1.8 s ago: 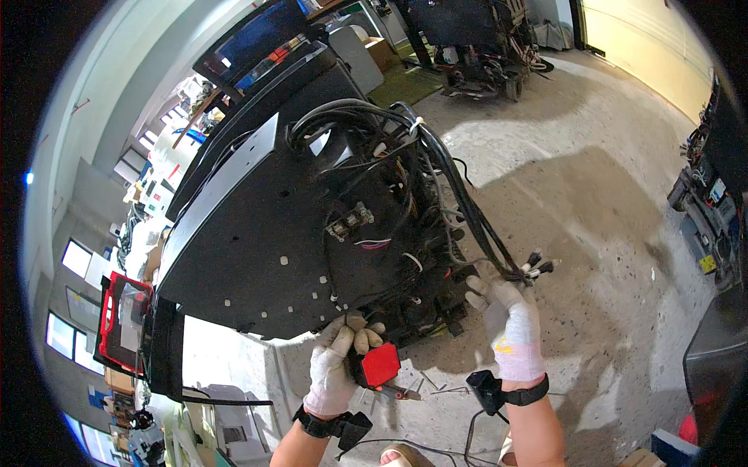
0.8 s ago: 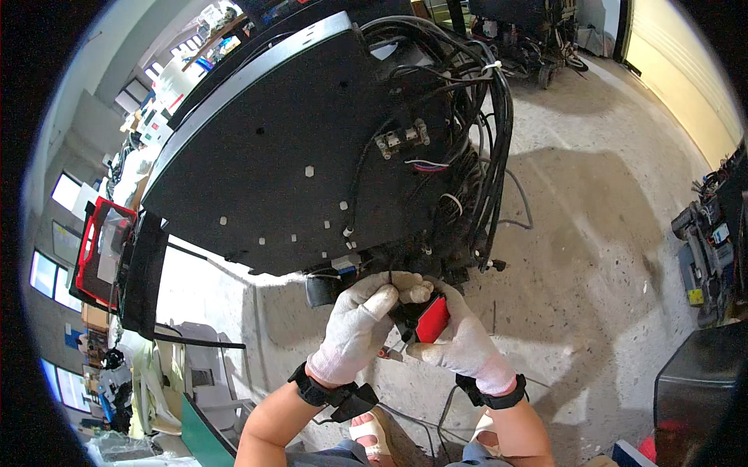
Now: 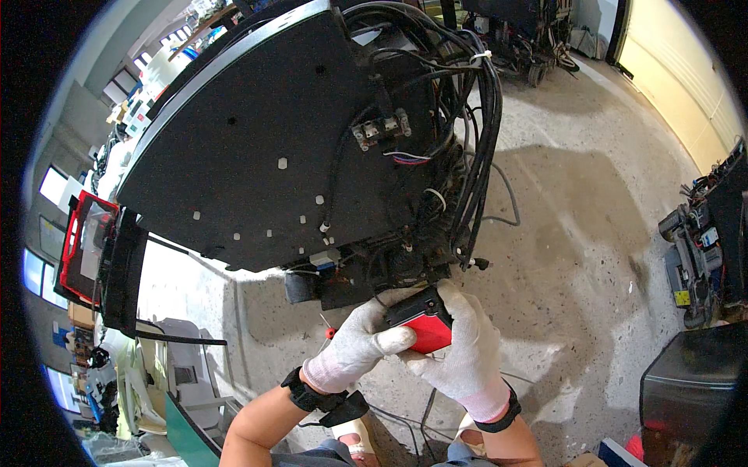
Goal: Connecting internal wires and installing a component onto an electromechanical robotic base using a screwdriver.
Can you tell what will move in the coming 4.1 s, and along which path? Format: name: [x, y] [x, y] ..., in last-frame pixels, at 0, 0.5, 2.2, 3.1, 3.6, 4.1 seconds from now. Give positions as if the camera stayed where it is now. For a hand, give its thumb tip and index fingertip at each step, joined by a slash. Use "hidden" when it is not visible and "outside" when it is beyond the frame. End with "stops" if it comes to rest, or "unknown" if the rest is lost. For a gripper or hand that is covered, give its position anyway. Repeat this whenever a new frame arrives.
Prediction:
small black speaker with red backing: [421, 322] [418, 319] [405, 311] [439, 309] [435, 151] hidden
left hand: [414, 332]/[415, 293] [393, 305]/[413, 293] [399, 297]/[397, 285] [344, 319]/[346, 302] [107, 254]/[109, 251] [128, 210]/[130, 209]
right hand: [412, 351]/[446, 283] [424, 354]/[440, 287] [475, 328]/[479, 326] [444, 305]/[447, 289] [412, 114]/[448, 31] [324, 120]/[328, 25]

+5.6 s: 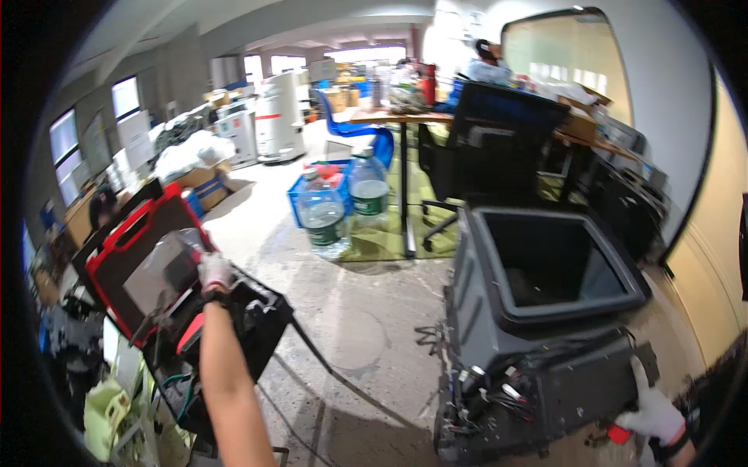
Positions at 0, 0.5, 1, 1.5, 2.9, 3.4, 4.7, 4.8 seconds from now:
small black speaker with red backing: [618, 434] [607, 406] [594, 405] [591, 397] [607, 454] [572, 461] stops
long metal screwdriver bit: hidden [398, 304] [568, 353] [574, 344] [614, 432] outside outside outside
left hand: [221, 263]/[218, 261] [390, 327]/[397, 300] [546, 377]/[564, 367] [553, 367]/[565, 358] outside/[600, 433] outside/[581, 439] outside/[576, 434] outside/[576, 433]
right hand: [620, 422]/[640, 355] [611, 389]/[623, 332] [604, 390]/[617, 330] [598, 386]/[614, 326] [633, 445]/[617, 440] outside outside outside

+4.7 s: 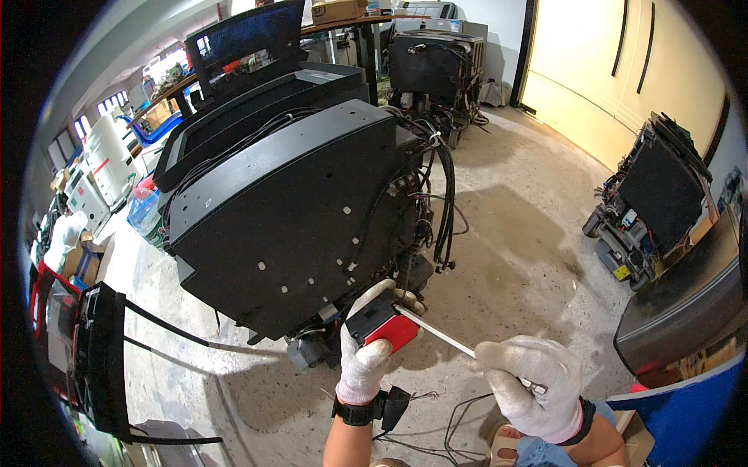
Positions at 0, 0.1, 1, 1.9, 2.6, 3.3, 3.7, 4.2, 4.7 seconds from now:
small black speaker with red backing: [383, 325] [382, 322] [374, 319] [431, 294] [430, 315] [468, 318] [473, 277] [457, 286] [462, 269]
long metal screwdriver bit: [465, 349] [466, 345] [450, 330] [501, 280] [482, 324] hidden hidden hidden hidden
left hand: [390, 346]/[387, 284] [392, 344]/[384, 282] [397, 337]/[369, 279] [441, 321]/[438, 286] [444, 337]/[431, 290] [484, 339]/[453, 286] [239, 457]/[232, 456] outside outside
right hand: [489, 375]/[484, 349] [491, 372]/[485, 343] [484, 348]/[469, 358] [523, 300]/[520, 300] [496, 337]/[496, 336] [482, 286]/[448, 288] [487, 254]/[453, 281] [472, 269]/[442, 284] [471, 253]/[455, 273]

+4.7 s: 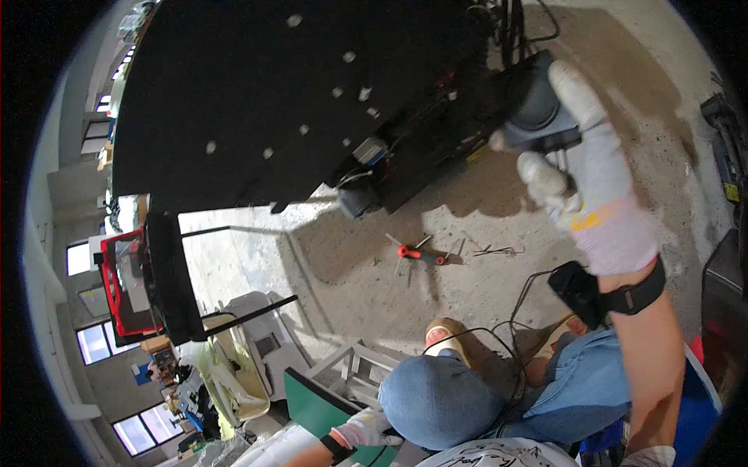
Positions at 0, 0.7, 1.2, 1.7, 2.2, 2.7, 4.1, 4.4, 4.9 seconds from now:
small black speaker with red backing: [538, 103] [662, 188] [493, 323] [396, 280] [345, 204] [327, 203] [345, 214] [341, 215] [347, 215]
long metal screwdriver bit: hidden [676, 175] [597, 208] [435, 264] [398, 234] [371, 263] [407, 252] [411, 257] [420, 254]
left hand: [399, 441]/[403, 420] [438, 336]/[446, 300] [426, 380]/[444, 359] [336, 243]/[442, 274] [313, 151]/[367, 139] [296, 160]/[362, 139] [319, 172]/[378, 155] [314, 176]/[374, 158] [325, 181]/[384, 163]
right hand: [554, 76]/[527, 108] [690, 185]/[656, 206] [542, 320]/[487, 331] [348, 295]/[413, 244] [414, 276]/[413, 235] [390, 326]/[376, 302] [439, 290]/[452, 260] [428, 297]/[440, 294] [431, 287]/[453, 302]

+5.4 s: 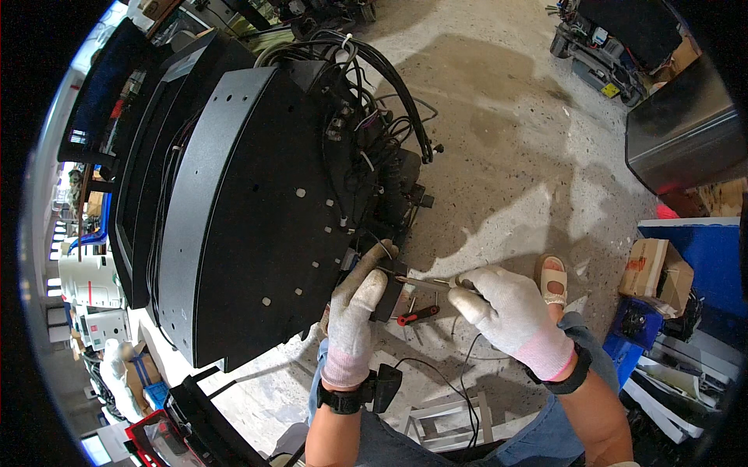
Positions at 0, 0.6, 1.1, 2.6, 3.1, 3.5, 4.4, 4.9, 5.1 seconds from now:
small black speaker with red backing: [389, 291] [393, 289] [400, 290] [408, 292] [407, 287] [407, 284] [404, 261] [396, 259] [397, 269]
long metal screwdriver bit: [442, 287] [445, 284] [449, 283] [449, 285] [450, 282] [453, 281] [445, 315] [454, 320] [484, 274]
left hand: [375, 273]/[385, 249] [377, 267]/[386, 245] [389, 269]/[400, 249] [395, 272]/[404, 251] [393, 266]/[408, 248] [392, 264]/[405, 246] [358, 250]/[412, 236] [347, 249]/[405, 226] [352, 249]/[412, 227]
right hand: [456, 300]/[470, 292] [455, 296]/[465, 283] [463, 294]/[471, 280] [459, 295]/[463, 277] [460, 294]/[465, 279] [471, 288]/[468, 276] [456, 320]/[447, 306] [465, 325]/[462, 316] [489, 290]/[473, 271]

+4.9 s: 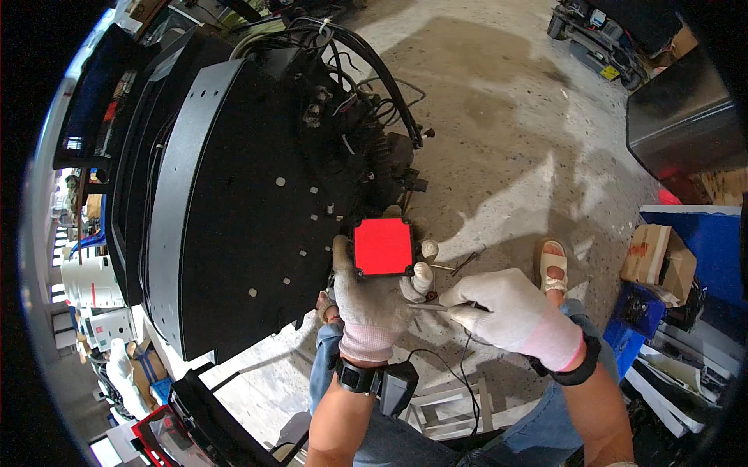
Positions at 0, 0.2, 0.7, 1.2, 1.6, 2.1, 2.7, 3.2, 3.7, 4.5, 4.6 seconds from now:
small black speaker with red backing: [383, 246] [384, 256] [394, 262] [408, 269] [415, 268] [416, 269] [416, 272] [424, 265] [421, 265] [401, 263] [403, 260]
long metal screwdriver bit: [444, 308] [474, 261] [508, 248] [522, 240] [514, 258] [504, 247] [495, 251] [501, 213] [503, 221] [482, 256] [493, 252]
left hand: [333, 237]/[392, 212] [339, 237]/[399, 212] [345, 237]/[410, 219] [370, 242]/[423, 230] [367, 241]/[428, 231] [371, 240]/[432, 232] [371, 245]/[428, 238] [377, 244]/[425, 237] [375, 245]/[420, 237] [368, 240]/[413, 233] [370, 237]/[414, 232]
right hand: [456, 313]/[453, 304] [479, 277]/[462, 258] [511, 224]/[487, 196] [489, 239]/[488, 236] [471, 261]/[477, 249] [475, 255]/[488, 239] [474, 260]/[484, 250] [472, 226]/[479, 212] [523, 196]/[516, 203] [487, 258]/[490, 247] [495, 248]/[495, 234]

